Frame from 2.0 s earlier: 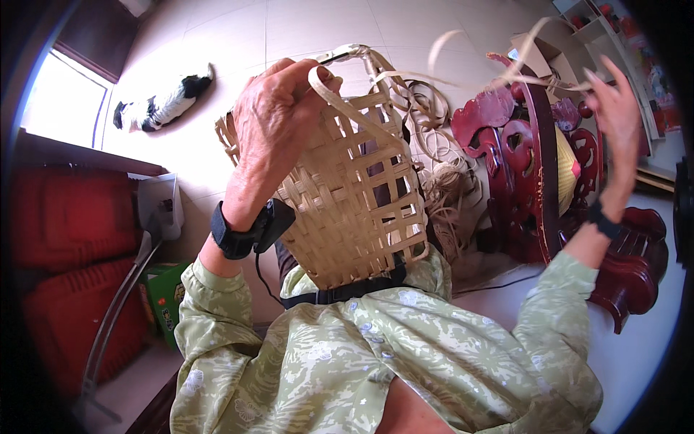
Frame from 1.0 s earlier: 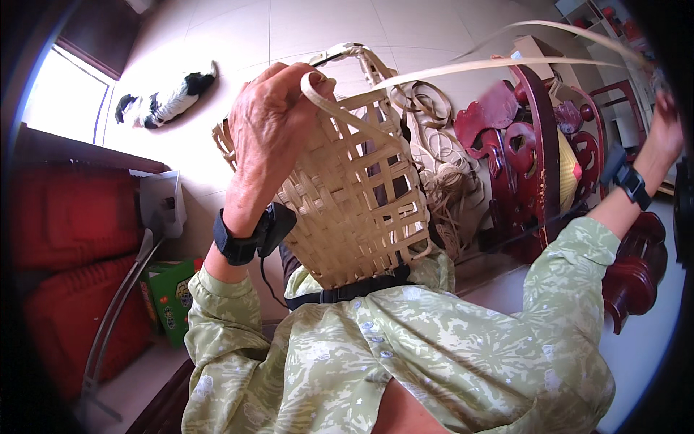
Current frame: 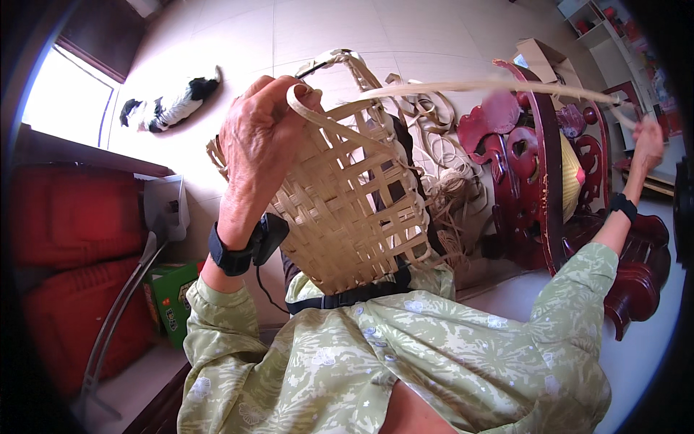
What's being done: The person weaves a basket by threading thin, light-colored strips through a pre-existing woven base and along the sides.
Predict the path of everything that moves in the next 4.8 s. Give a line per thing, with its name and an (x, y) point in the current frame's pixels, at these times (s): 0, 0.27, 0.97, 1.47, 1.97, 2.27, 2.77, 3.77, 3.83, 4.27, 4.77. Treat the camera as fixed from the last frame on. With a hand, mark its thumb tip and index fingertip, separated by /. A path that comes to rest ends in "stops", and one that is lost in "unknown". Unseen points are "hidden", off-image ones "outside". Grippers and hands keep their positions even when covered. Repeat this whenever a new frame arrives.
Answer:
long beige weaving strip: (466, 86) (413, 86) (445, 61) (481, 78) (383, 101) (471, 72) (394, 96) (439, 61) (466, 61) (415, 51) (501, 103)
left hand: (313, 99)/(300, 97) (340, 94)/(327, 88) (332, 93)/(318, 91) (319, 100)/(306, 99) (343, 97)/(328, 92) (317, 101)/(304, 101) (334, 96)/(333, 95) (316, 99)/(307, 97) (310, 102)/(300, 101) (322, 97)/(323, 96) (297, 96)/(288, 98)
right hand: (632, 107)/(630, 106) (500, 77)/(488, 59) (572, 89)/(568, 71) (653, 89)/(640, 72) (391, 116)/(399, 95) (643, 78)/(631, 61) (410, 111)/(405, 92) (560, 33)/(546, 39) (627, 57)/(616, 54) (487, 69)/(479, 41) unknown

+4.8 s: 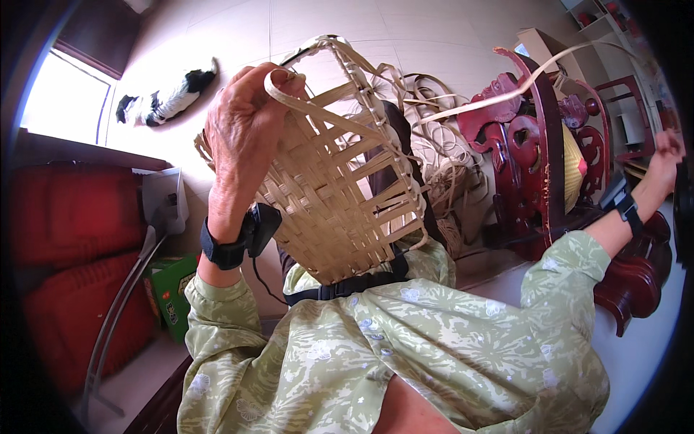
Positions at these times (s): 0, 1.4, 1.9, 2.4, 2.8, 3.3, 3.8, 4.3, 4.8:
woven basket: (331, 174) (322, 175) (311, 164) (314, 121) (351, 153) (359, 180) (367, 171) (361, 173) (342, 179)
long beige weaving strip: (510, 95) (298, 36) (354, 111) (296, 44) (309, 101) (326, 165) (377, 192) (366, 203) (356, 205)
left hand: (298, 80)/(289, 82) (285, 63)/(280, 52) (262, 55)/(271, 64) (188, 80)/(201, 69) (245, 152)/(253, 141) (258, 216)/(262, 207) (257, 216)/(260, 202) (255, 219)/(260, 206) (264, 215)/(266, 209)

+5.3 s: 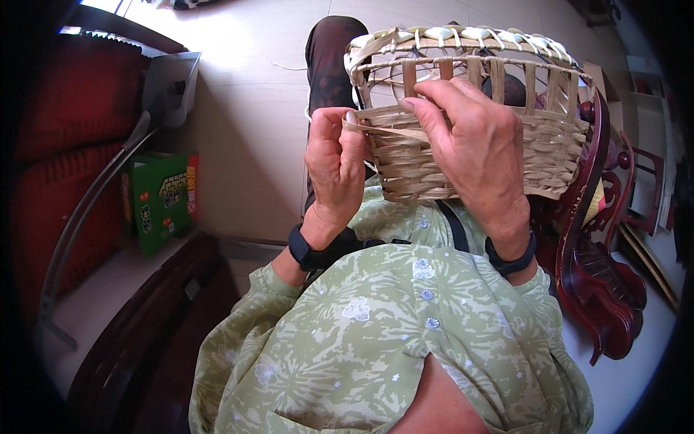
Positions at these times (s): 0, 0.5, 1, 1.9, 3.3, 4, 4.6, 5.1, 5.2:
woven basket: (472, 114) (480, 123) (487, 132) (498, 127) (570, 137) (552, 162) (553, 157) (549, 153) (548, 153)
long beige weaving strip: (385, 130) (380, 119) (376, 108) (372, 122) (545, 171) (504, 190) (493, 180) (483, 173) (480, 171)
left hand: (350, 119)/(353, 116) (348, 112)/(357, 119) (354, 99)/(366, 103) (323, 99)/(325, 83) (543, 163)/(572, 154) (518, 158)/(539, 152) (507, 164)/(538, 147) (499, 165)/(528, 146) (498, 163)/(525, 145)
right hand: (414, 106)/(432, 102) (412, 122)/(421, 110) (389, 110)/(395, 105) (394, 124)/(407, 133) (529, 180)/(536, 169) (491, 224)/(492, 224) (457, 211)/(463, 211) (446, 207)/(453, 205) (442, 208)/(450, 203)

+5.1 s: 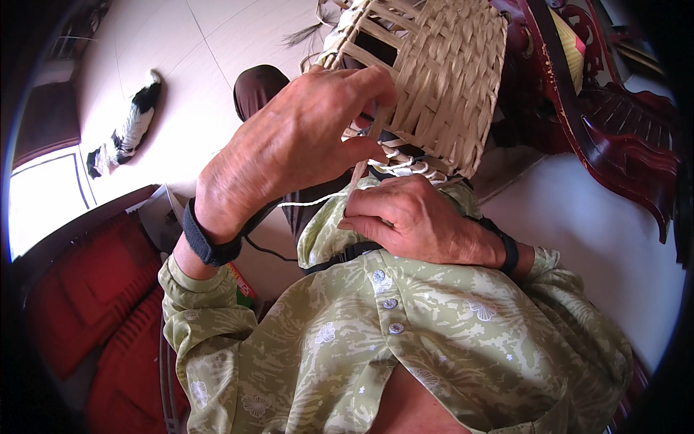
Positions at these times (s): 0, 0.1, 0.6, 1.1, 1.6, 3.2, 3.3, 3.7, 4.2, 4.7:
woven basket: (423, 81) (423, 82) (422, 80) (412, 60) (406, 65) (416, 69) (415, 69) (399, 85) (413, 76) (411, 73)
long beige weaving strip: (359, 171) (356, 171) (350, 167) (346, 187) (350, 187) (362, 107) (359, 107) (379, 93) (501, 66) (452, 77)
left hand: (373, 147)/(387, 101) (372, 145)/(386, 102) (365, 124)/(389, 98) (353, 113)/(365, 78) (351, 121)/(368, 91) (342, 147)/(359, 96) (342, 150)/(355, 100) (342, 135)/(352, 114) (373, 129)/(387, 108) (369, 129)/(387, 117)
right hand: (347, 226)/(357, 216) (344, 229)/(353, 217) (349, 214)/(362, 202) (393, 93)/(372, 92) (381, 105)/(375, 100) (360, 113)/(365, 126) (359, 114)/(364, 127) (424, 49)/(403, 75) unknown

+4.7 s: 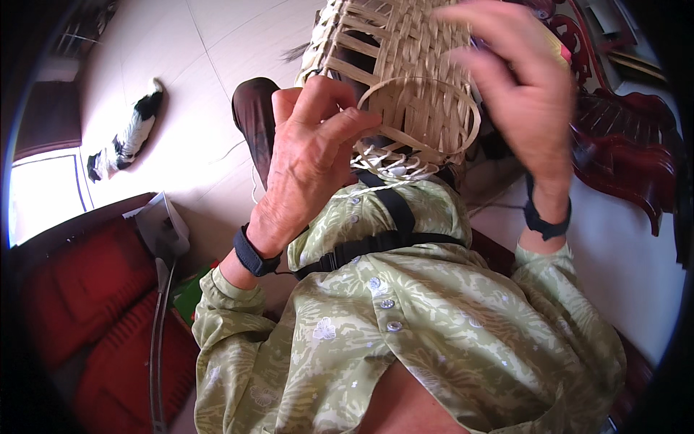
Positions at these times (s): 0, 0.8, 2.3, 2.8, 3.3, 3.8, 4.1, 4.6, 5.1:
woven basket: (396, 81) (388, 70) (385, 64) (385, 54) (383, 67) (376, 68) (382, 58) (379, 59) (374, 69)
long beige weaving strip: (434, 84) (416, 31) (471, 77) (369, 125) (413, 78) (488, 76) (373, 113) (392, 93) (482, 91)
left hand: (358, 134)/(374, 121) (338, 140)/(360, 122) (324, 157)/(351, 144) (334, 152)/(354, 141) (336, 149)/(359, 135) (324, 156)/(349, 141) stops
right hand: (461, 50)/(458, 15) (575, 43)/(575, 24) (625, 82)/(618, 81) (403, 109)/(407, 100) (468, 67)/(476, 38) (634, 73)/(638, 72) (394, 106)/(390, 87) (444, 68)/(443, 34) unknown

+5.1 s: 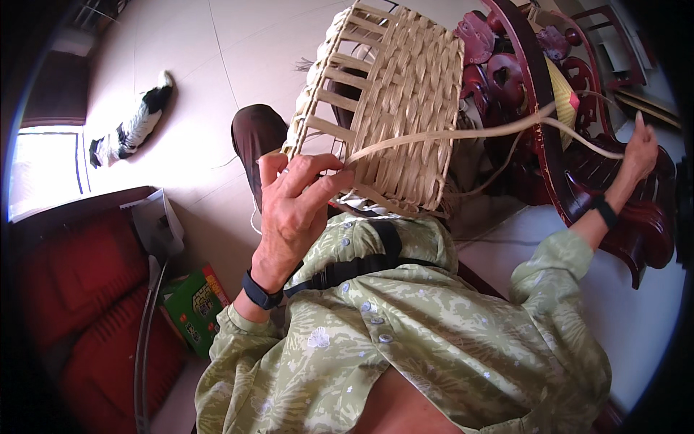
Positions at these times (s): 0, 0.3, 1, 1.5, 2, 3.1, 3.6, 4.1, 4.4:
woven basket: (380, 109) (386, 105) (394, 95) (389, 101) (373, 111) (373, 121) (371, 122) (369, 120) (378, 114)
long beige weaving strip: (477, 133) (374, 153) (360, 169) (431, 127) (469, 146) (382, 131) (373, 149) (455, 136) (351, 155)
right hand: (641, 115)/(644, 114) (387, 159)/(391, 136) (377, 177)/(382, 156) (497, 106)/(504, 75) (642, 127)/(645, 129) (438, 102)/(432, 93) (421, 117)/(422, 92) (617, 100)/(625, 102) (374, 153)/(374, 135)

